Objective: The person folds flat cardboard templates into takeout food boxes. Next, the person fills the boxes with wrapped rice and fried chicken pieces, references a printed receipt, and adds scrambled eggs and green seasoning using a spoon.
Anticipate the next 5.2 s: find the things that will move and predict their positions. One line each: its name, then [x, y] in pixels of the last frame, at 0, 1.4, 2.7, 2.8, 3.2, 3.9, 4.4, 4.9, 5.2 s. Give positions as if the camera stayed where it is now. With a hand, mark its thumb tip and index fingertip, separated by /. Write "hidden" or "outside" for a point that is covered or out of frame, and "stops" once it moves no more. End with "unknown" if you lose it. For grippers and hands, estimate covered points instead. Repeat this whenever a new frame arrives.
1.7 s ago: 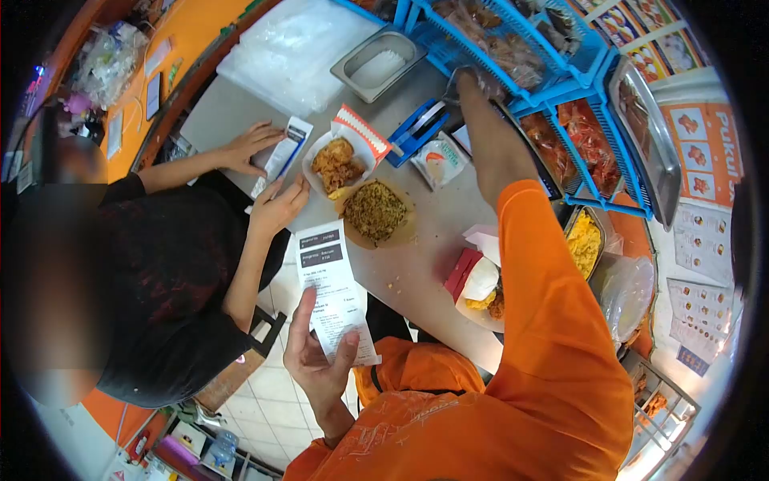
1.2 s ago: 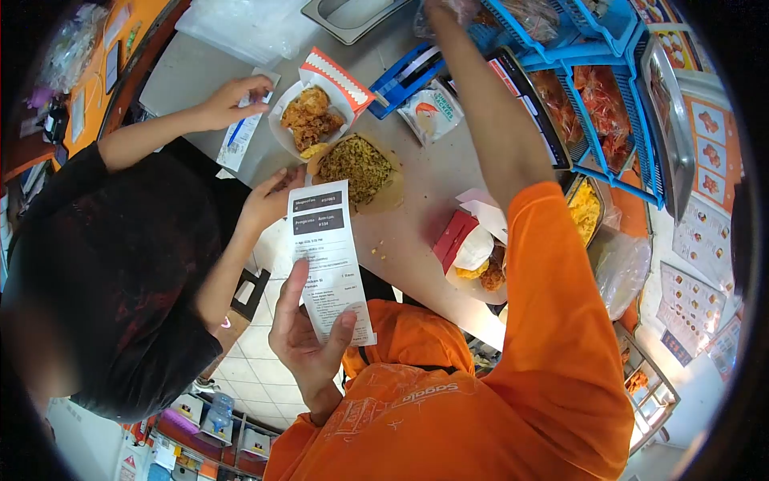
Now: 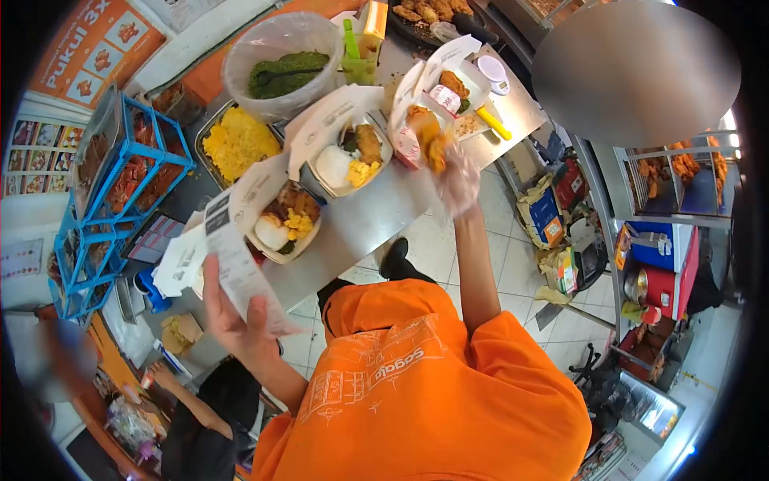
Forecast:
printed paper receipt: [240, 265] [514, 38] [435, 159] [428, 160] [402, 166] [411, 162] stops
orange sauce packet: [429, 135] [525, 28] hidden hidden hidden hidden hidden hidden hidden
red takeout box with chicken and wrapped rice: [454, 87] [440, 90] [412, 116] [410, 118] [401, 109] stops
left hand: [260, 298]/[208, 259] [532, 63]/[490, 30] [420, 158]/[424, 159] [408, 159]/[410, 153] [397, 173]/[396, 178] [542, 145]/[541, 155] [528, 206]/[536, 207] [456, 267]/[457, 272] [418, 280]/[419, 284]
right hand: [448, 144]/[437, 132] [462, 66]/[458, 62] [426, 79]/[424, 82] [421, 80]/[419, 85] [455, 88]/[449, 83] [591, 149]/[586, 159] [561, 165]/[564, 180] [493, 252]/[494, 266] [450, 270]/[444, 276]

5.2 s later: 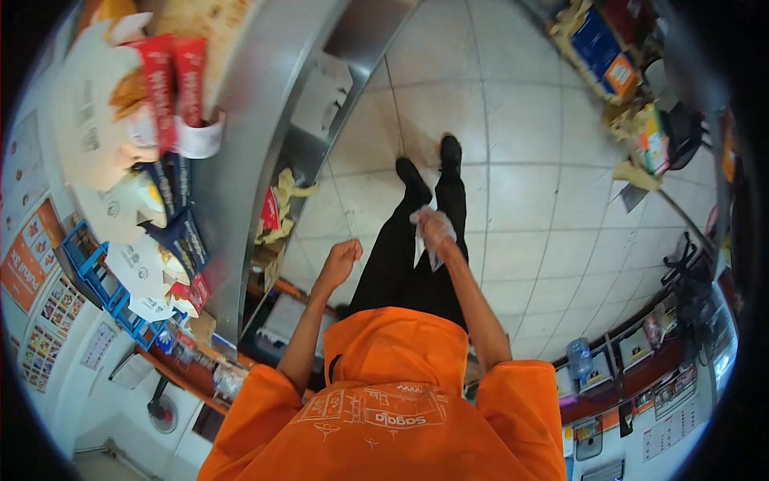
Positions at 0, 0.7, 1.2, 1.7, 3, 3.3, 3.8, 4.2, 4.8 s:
red and white foldable cardboard box: hidden hidden [261, 204] [252, 202] [303, 231] [307, 224] [313, 212] [328, 199] [318, 213]
left hand: [352, 251]/[353, 258] [336, 117]/[320, 105] [286, 148]/[283, 147] [255, 186]/[257, 191] [323, 242]/[316, 239] [338, 234]/[329, 229] [315, 221]/[306, 227] [343, 197]/[337, 189] [319, 200]/[317, 190]
right hand: [423, 206]/[415, 219] [414, 109]/[414, 114] [401, 83]/[404, 90] [390, 96]/[392, 103] [340, 183]/[331, 175] [331, 189]/[324, 180] [343, 216]/[340, 215] [346, 192]/[347, 194] [352, 219]/[336, 205]

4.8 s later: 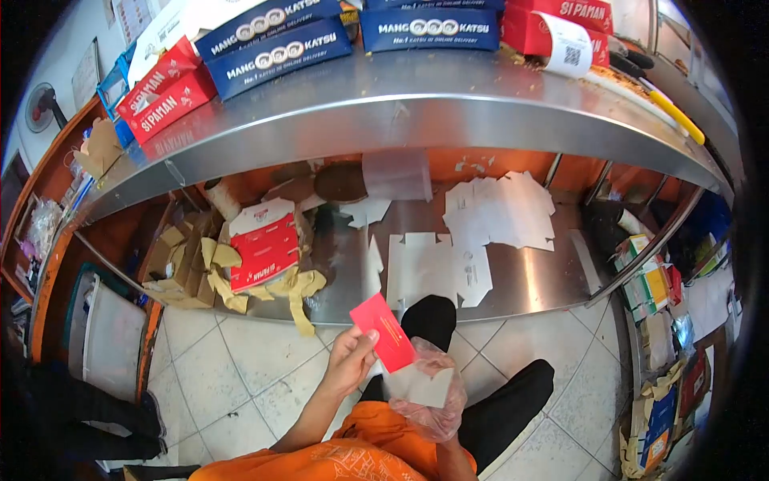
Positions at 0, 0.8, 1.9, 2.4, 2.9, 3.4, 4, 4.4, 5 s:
red and white foldable cardboard box: [390, 337] [321, 325] [361, 370] [336, 383] [366, 336] [347, 336] [377, 350] [400, 348] [390, 349]
left hand: [372, 333]/[384, 323] [373, 336]/[386, 341] [354, 358]/[362, 334] [338, 328]/[350, 316] [346, 350]/[370, 337] [352, 344]/[365, 324] [367, 334]/[380, 340] [379, 346]/[396, 349] [380, 347]/[392, 356]
right hand: [384, 411]/[405, 367] [406, 384]/[407, 361] [406, 344]/[408, 344] [361, 401]/[377, 351] [463, 336]/[463, 321] [355, 405]/[355, 382] [393, 390]/[396, 366] [400, 380]/[418, 369] [413, 386]/[409, 368]

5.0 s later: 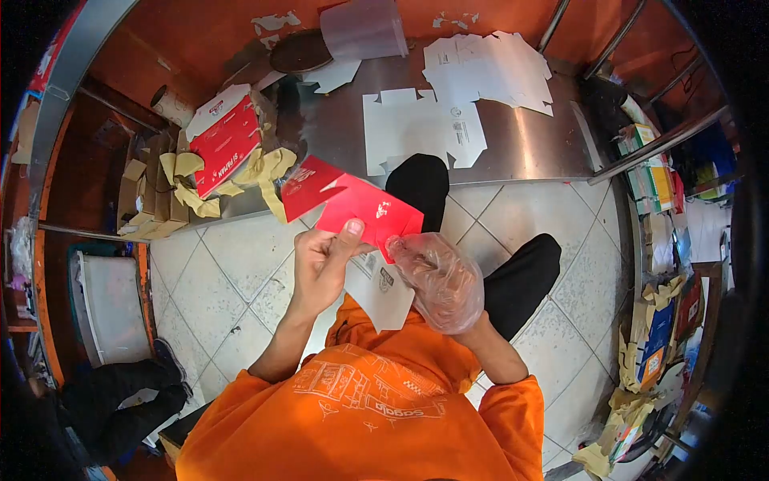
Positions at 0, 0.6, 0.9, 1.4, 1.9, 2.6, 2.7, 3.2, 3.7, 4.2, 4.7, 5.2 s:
red and white foldable cardboard box: [361, 222] [358, 233] [361, 220] [334, 249] [384, 243] [406, 284] [414, 299] [486, 246] [520, 237] hidden hidden hidden
red and white foldable cardboard box: [225, 141] [225, 141] [225, 141] [225, 141] [225, 141] [225, 141] [225, 141] [225, 141] [225, 141] [225, 141] [225, 140] [203, 109]
left hand: [352, 220]/[371, 231] [371, 285]/[379, 252] [356, 277]/[365, 260] [316, 279]/[318, 265] [373, 277]/[387, 214] [397, 310]/[430, 250] [395, 329]/[434, 270] [426, 281]/[413, 152] [477, 231]/[457, 168] [267, 105]/[270, 106] [255, 118]/[243, 124] [196, 105]/[201, 104]
right hand: [404, 270]/[396, 247] [377, 293]/[425, 220] [384, 296]/[401, 229] [362, 273]/[361, 241] [410, 222]/[416, 217] [423, 273]/[442, 198] [450, 255]/[457, 193] [534, 263]/[527, 246] [441, 302]/[492, 253] unknown

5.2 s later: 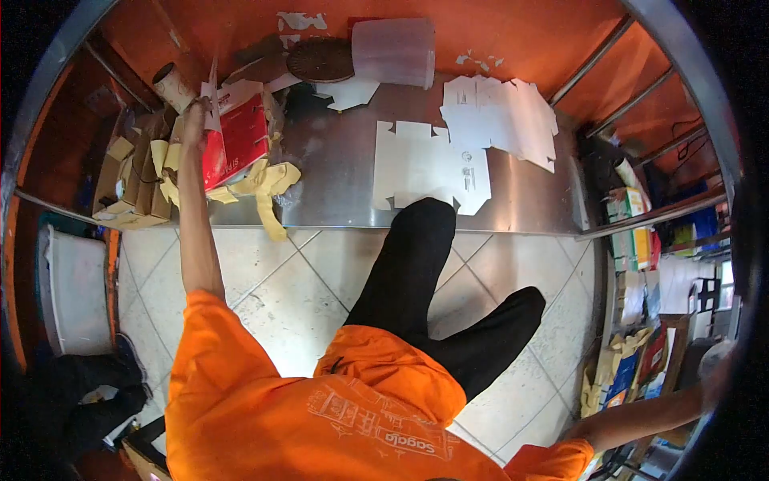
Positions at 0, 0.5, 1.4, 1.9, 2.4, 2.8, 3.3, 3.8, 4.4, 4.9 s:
red and white foldable cardboard box: [213, 102] [478, 227] hidden hidden hidden hidden hidden hidden hidden hidden
left hand: [209, 97]/[213, 97] [429, 271]/[434, 216] unknown

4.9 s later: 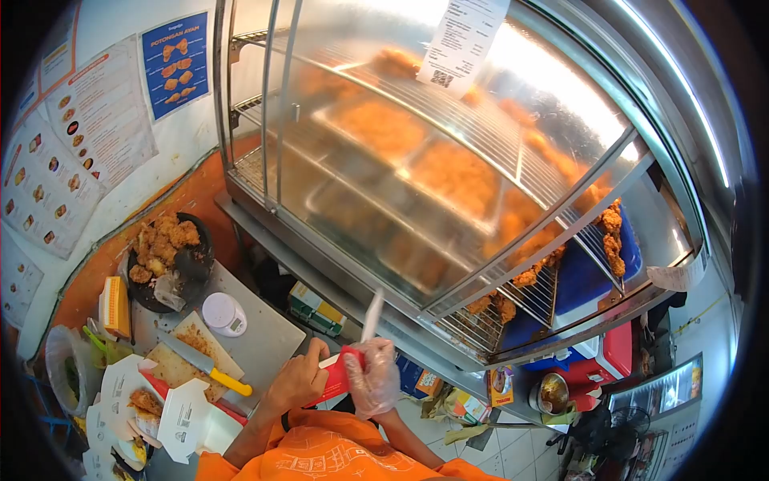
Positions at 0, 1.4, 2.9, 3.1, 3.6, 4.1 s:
red and white foldable cardboard box: [340, 370] [318, 339] [345, 374] [334, 371] [314, 392] [262, 335]
left hand: [317, 368]/[318, 352] [307, 318]/[323, 318] [328, 377]/[331, 341] [335, 393]/[336, 346] [315, 406]/[326, 369] [210, 453]/[205, 469]
right hand: [353, 354]/[357, 351] [322, 397]/[317, 372] [367, 349]/[367, 336] [352, 352]/[354, 349] [314, 392]/[305, 360] [252, 367]/[256, 362]

